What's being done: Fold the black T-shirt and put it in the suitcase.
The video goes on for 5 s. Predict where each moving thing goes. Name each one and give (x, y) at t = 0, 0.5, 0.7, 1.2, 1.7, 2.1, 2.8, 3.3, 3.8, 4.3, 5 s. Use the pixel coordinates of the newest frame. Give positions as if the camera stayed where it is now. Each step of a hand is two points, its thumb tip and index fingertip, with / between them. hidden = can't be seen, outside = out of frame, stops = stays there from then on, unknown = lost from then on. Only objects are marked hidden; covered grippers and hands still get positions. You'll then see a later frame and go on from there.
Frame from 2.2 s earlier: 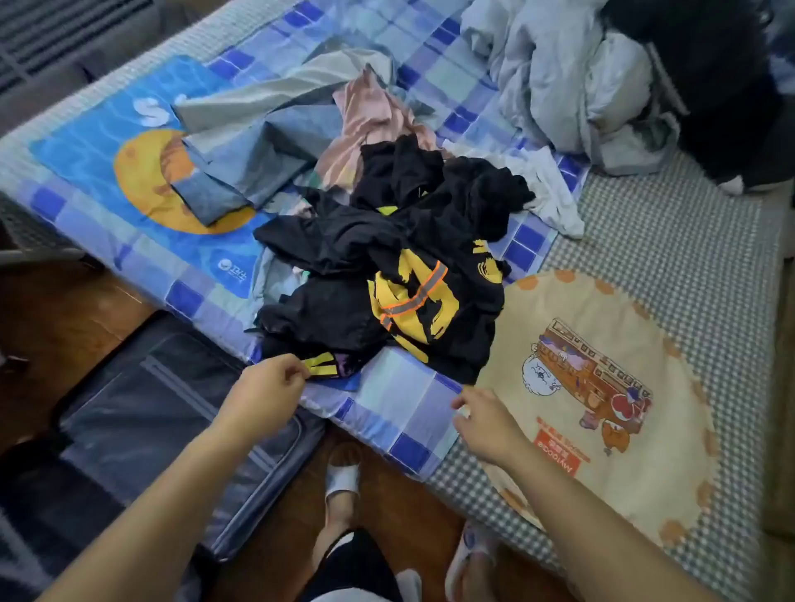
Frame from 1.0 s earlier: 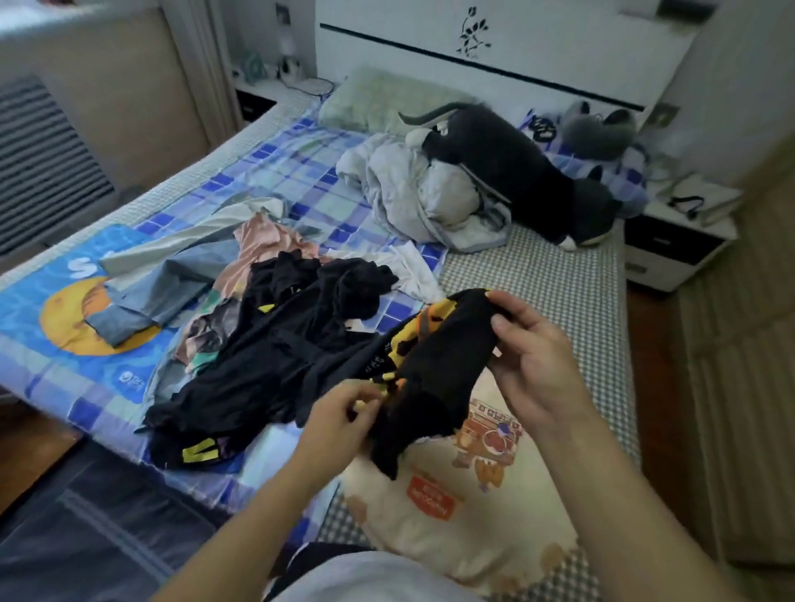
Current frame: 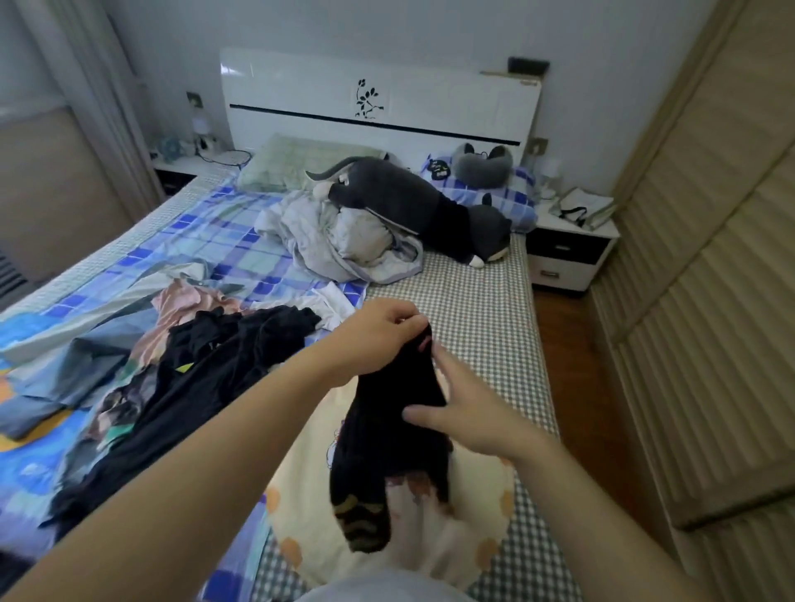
black T-shirt with yellow print: (388, 428) (389, 436) (395, 419) (357, 348) (380, 423) (349, 503) (403, 463) (401, 387) (393, 390) (400, 410) (412, 421)
left hand: (425, 316)/(415, 340) (303, 418)/(330, 414) (299, 374)/(310, 386) (241, 250)/(213, 248) (198, 425)/(216, 419) (168, 428)/(165, 433) (299, 346)/(306, 353) (353, 430)/(349, 416) (265, 471)/(271, 441) (252, 506)/(270, 494) (259, 480)/(263, 464)
right hand: (407, 404)/(405, 354) (447, 308)/(436, 328) (482, 289)/(471, 305) (466, 252)/(459, 228) (453, 311)/(460, 333) (469, 442)/(470, 448) (520, 389)/(518, 400) (458, 426)/(467, 412) (422, 522)/(427, 527) (535, 586)/(549, 588) (560, 569)/(574, 562)

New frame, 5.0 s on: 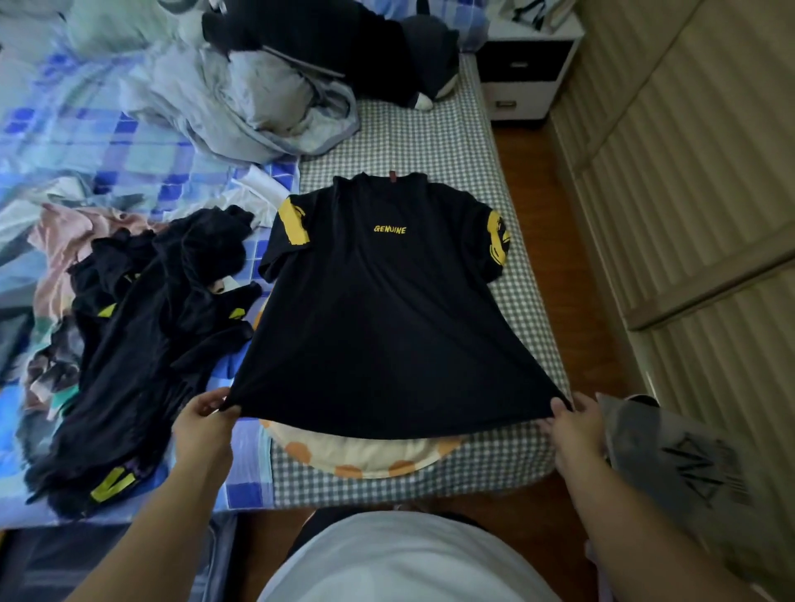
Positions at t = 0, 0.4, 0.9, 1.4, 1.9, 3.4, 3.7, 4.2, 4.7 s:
black T-shirt with yellow print: (388, 310) (393, 316) (392, 317) (393, 345) (382, 129) (350, 316) (360, 329) (367, 318) (390, 286)
left hand: (235, 412)/(233, 397) (243, 437)/(251, 418) (239, 421)/(233, 407) (235, 468)/(245, 462) outside (197, 456)/(207, 432) (202, 490)/(207, 477) (405, 280)/(407, 279) (443, 254)/(432, 234)
right hand: (554, 406)/(565, 396) (567, 407)/(561, 407) (545, 420)/(551, 400) (560, 452)/(560, 448) (669, 55)/(659, 38) (531, 435)/(535, 430) (528, 468)/(524, 465) (516, 262)/(518, 262) (531, 263)/(536, 268)

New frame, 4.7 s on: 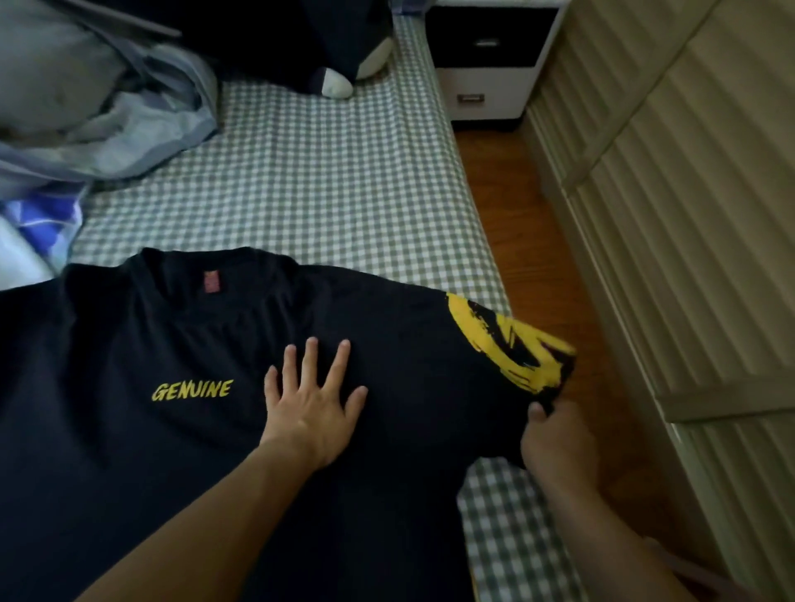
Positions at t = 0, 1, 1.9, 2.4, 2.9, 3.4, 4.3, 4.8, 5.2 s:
black T-shirt with yellow print: (224, 496) (247, 484) (228, 467) (196, 475) (197, 464) (198, 474) (186, 541) (188, 601) outside
left hand: (360, 383)/(340, 337) (360, 336)/(334, 300) (118, 252)/(113, 252) outside (124, 263)/(115, 249) (272, 348)/(266, 300) (248, 350)/(291, 350) (323, 406)/(307, 332) (163, 415)/(159, 307)
right hand: (543, 396)/(553, 401) (520, 395)/(518, 384) (312, 280)/(321, 248) (287, 281)/(289, 251) (279, 264)/(290, 254) (374, 312)/(400, 286) (342, 361)/(346, 309) outside outside

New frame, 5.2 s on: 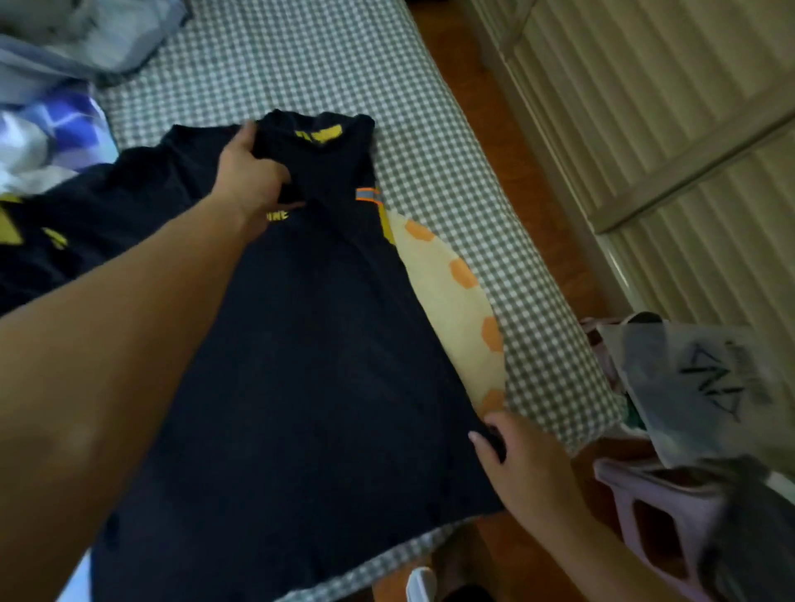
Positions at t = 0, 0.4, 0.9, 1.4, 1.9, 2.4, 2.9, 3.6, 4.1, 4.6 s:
black T-shirt with yellow print: (286, 360) (241, 376) (225, 363) (220, 365) (223, 354) (229, 358) (242, 360) (232, 320) (226, 339) (355, 317)
left hand: (284, 188)/(253, 127) (178, 224)/(189, 176) (270, 432)/(270, 456) (325, 492)/(311, 518) (416, 391)/(400, 394) (263, 272)/(246, 274) (130, 236)/(125, 237) (124, 207)/(94, 210) (427, 368)/(398, 368) (315, 565)/(308, 533)
right hand: (470, 430)/(477, 424) (332, 488)/(339, 473) (422, 449)/(432, 443) (405, 388)/(416, 394) (329, 169)/(323, 155) (320, 131)/(300, 128) (316, 135)/(304, 130) (298, 131)/(306, 127) (322, 127)/(333, 124) (556, 257)/(569, 260)

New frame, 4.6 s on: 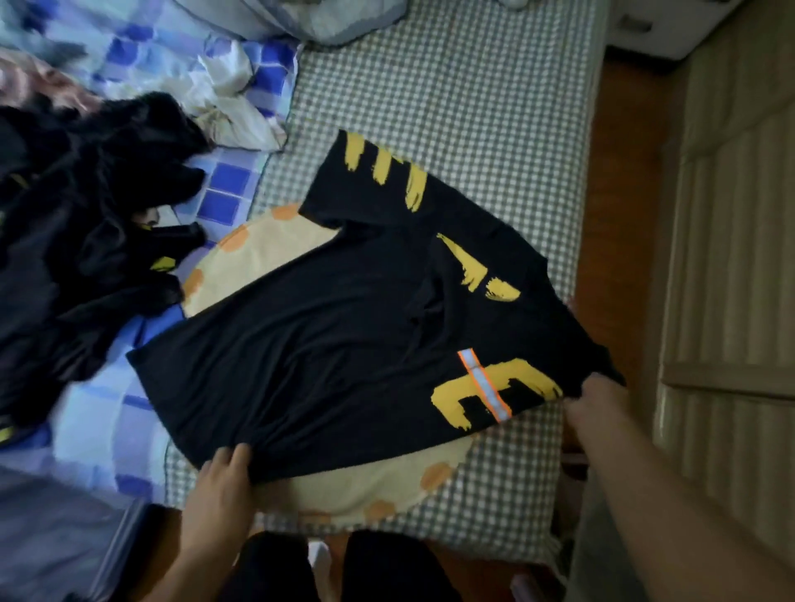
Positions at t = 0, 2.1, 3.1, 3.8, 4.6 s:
black T-shirt with yellow print: (373, 341) (318, 393) (351, 388) (342, 385) (335, 388)
left hand: (237, 496)/(245, 472) (161, 458)/(160, 437) (402, 364)/(401, 360) (368, 435)/(384, 410) (408, 481)/(417, 437)
right hand: (568, 399)/(576, 409) (470, 439)/(506, 423) (481, 346)/(488, 343) (514, 463)/(525, 448) (460, 473)/(480, 436)

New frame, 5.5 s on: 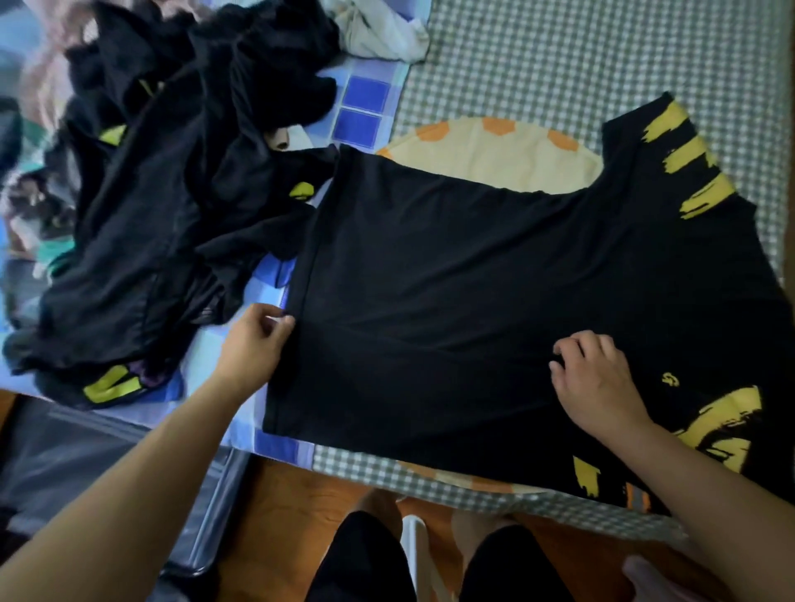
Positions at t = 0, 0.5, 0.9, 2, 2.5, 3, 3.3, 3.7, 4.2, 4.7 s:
black T-shirt with yellow print: (509, 329) (495, 332) (517, 310) (549, 288) (519, 296) (518, 418) (519, 427) (508, 414) (480, 411) (518, 419)
left hand: (293, 319)/(284, 324) (311, 300)/(312, 276) (430, 186)/(442, 158) (460, 177)/(455, 159) (366, 173)/(368, 169) (277, 346)/(289, 341) (239, 411)/(277, 392) (244, 445)/(279, 419) (514, 565)/(572, 527) (502, 509)/(555, 487)
right hand: (558, 365)/(563, 353) (562, 324)/(562, 318) (677, 161)/(702, 126) (731, 153)/(747, 110) (700, 144)/(705, 158) (776, 502)/outside (739, 589)/(761, 568) (687, 601)/(659, 550) outside/(604, 571) (763, 511)/(758, 507)

